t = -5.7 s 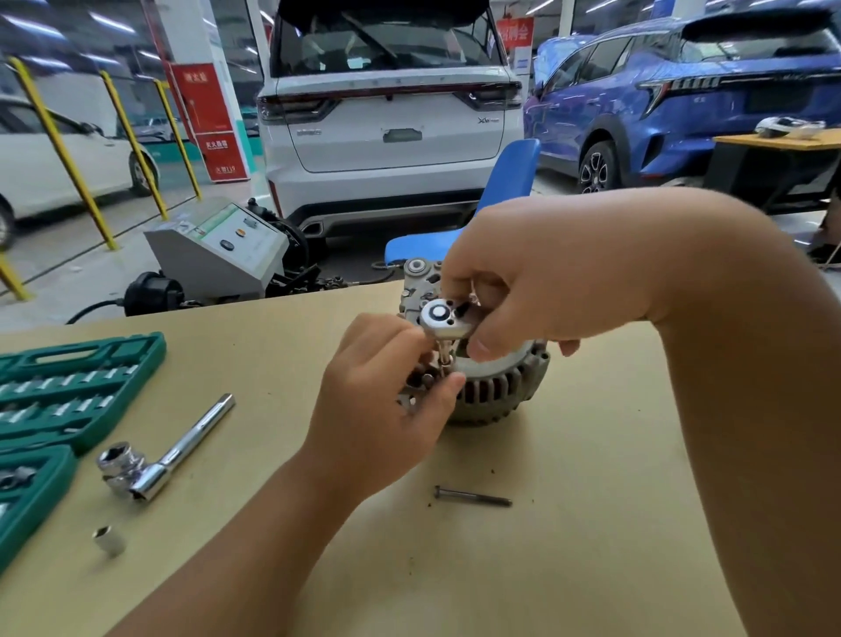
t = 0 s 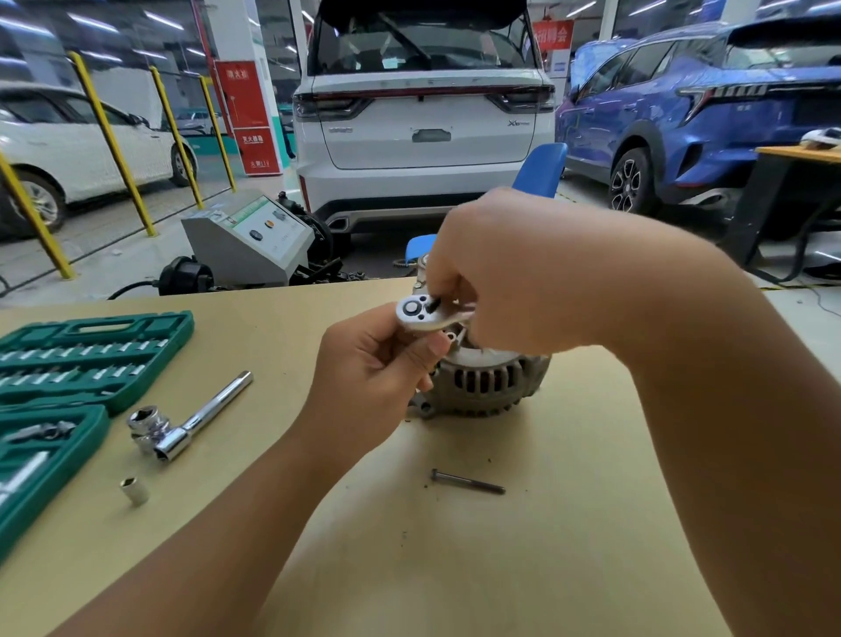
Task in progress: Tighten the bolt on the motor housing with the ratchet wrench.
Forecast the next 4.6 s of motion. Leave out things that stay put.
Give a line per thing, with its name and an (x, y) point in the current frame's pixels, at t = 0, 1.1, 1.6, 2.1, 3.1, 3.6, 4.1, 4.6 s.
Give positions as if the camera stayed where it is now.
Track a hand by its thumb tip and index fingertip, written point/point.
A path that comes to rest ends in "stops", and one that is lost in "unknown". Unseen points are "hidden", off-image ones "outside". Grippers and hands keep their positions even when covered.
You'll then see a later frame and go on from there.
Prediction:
chrome ratchet wrench with dark handle: (436, 314) (443, 336) (441, 318) (436, 309) (436, 320) (444, 323) (439, 304) (430, 307)

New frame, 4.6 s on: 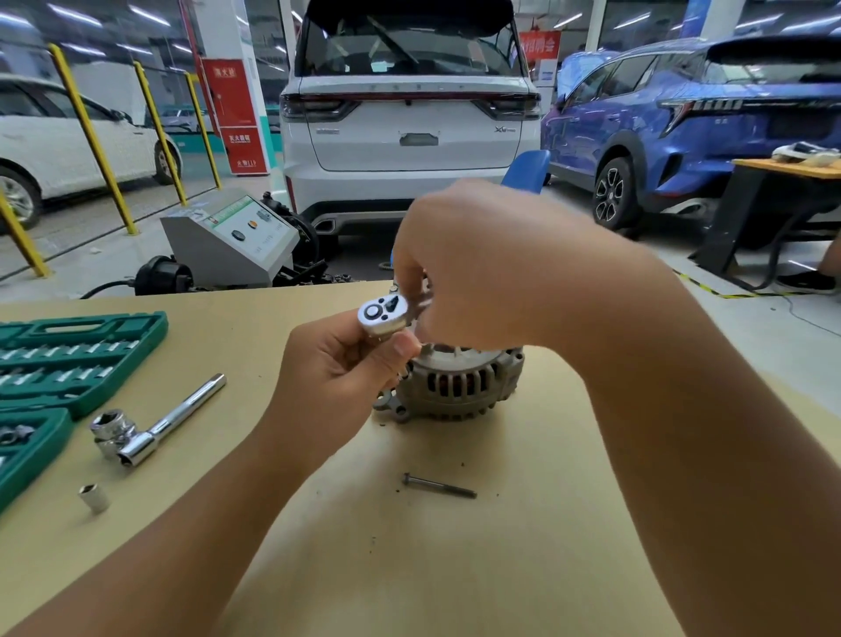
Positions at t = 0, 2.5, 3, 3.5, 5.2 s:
chrome ratchet wrench with dark handle: (399, 310) (413, 333) (409, 312) stops
left hand: (409, 334)/(418, 339) (426, 337)/(429, 340) (407, 343)/(411, 342) (415, 342)/(419, 344) (416, 333)/(416, 334)

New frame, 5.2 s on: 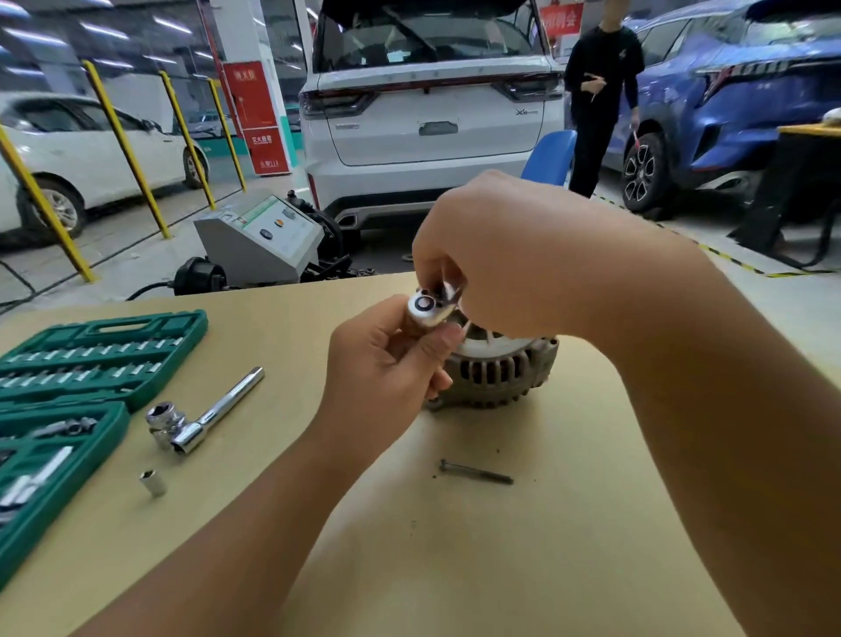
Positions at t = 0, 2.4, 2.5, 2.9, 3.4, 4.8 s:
left hand: (450, 321)/(449, 322) (442, 329)/(446, 323) (456, 323)/(452, 315) (445, 326)/(446, 307) (433, 342)/(429, 335) (397, 342)/(402, 330)

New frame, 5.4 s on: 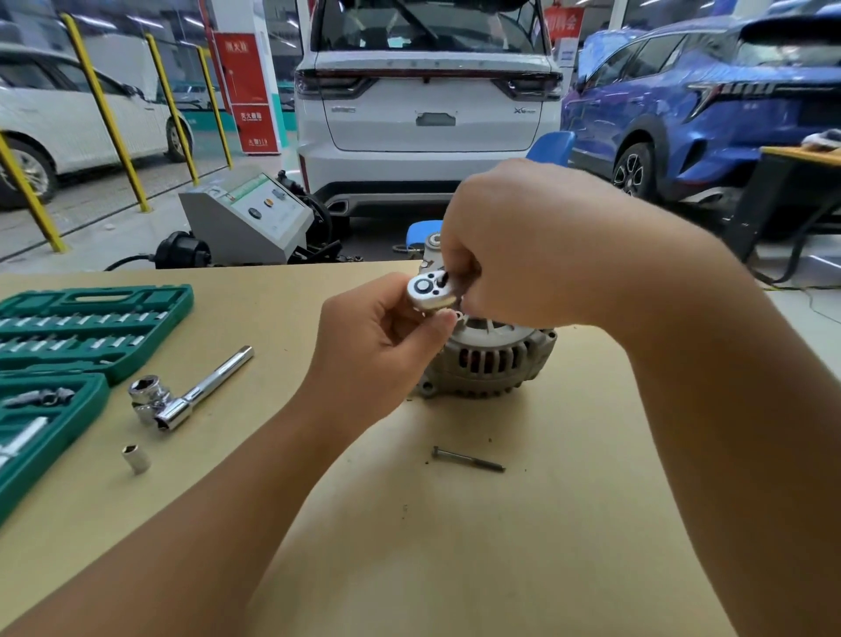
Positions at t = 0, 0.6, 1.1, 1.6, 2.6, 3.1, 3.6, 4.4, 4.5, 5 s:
chrome ratchet wrench with dark handle: (444, 286) (448, 287) (442, 283) (449, 303) (446, 284) (452, 315) (437, 288) (436, 302) (442, 295) (461, 263)
left hand: (449, 315)/(451, 311) (452, 315)/(458, 312) (451, 319)/(453, 309) (452, 320)/(459, 303) (451, 321)/(452, 304) (467, 321)/(468, 325) (466, 319)/(467, 309) (438, 355)/(436, 332) (432, 360)/(429, 340) (430, 347)/(430, 340)

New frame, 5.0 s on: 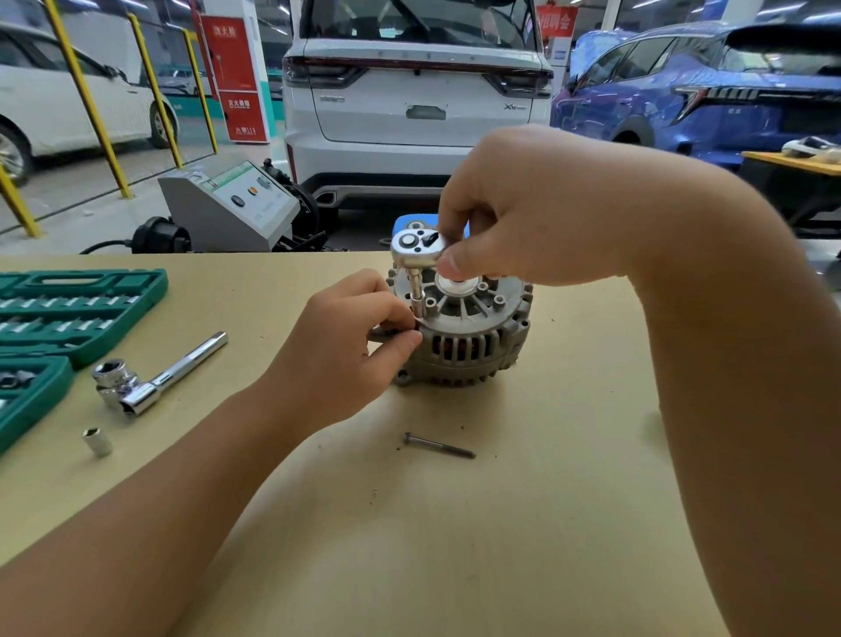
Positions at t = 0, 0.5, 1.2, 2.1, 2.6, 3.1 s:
chrome ratchet wrench with dark handle: (431, 247) (411, 271) (417, 271) (414, 285) (417, 281) (417, 276)
left hand: (404, 334)/(403, 327) (411, 340)/(394, 324) (422, 306)/(416, 298) (412, 304)/(418, 282) (421, 308)/(426, 292) (418, 303)/(422, 285)
right hand: (429, 256)/(453, 264) (411, 278)/(432, 283) (442, 254)/(417, 255) (429, 285)/(441, 262) (442, 272)/(431, 257) (443, 267)/(450, 256)

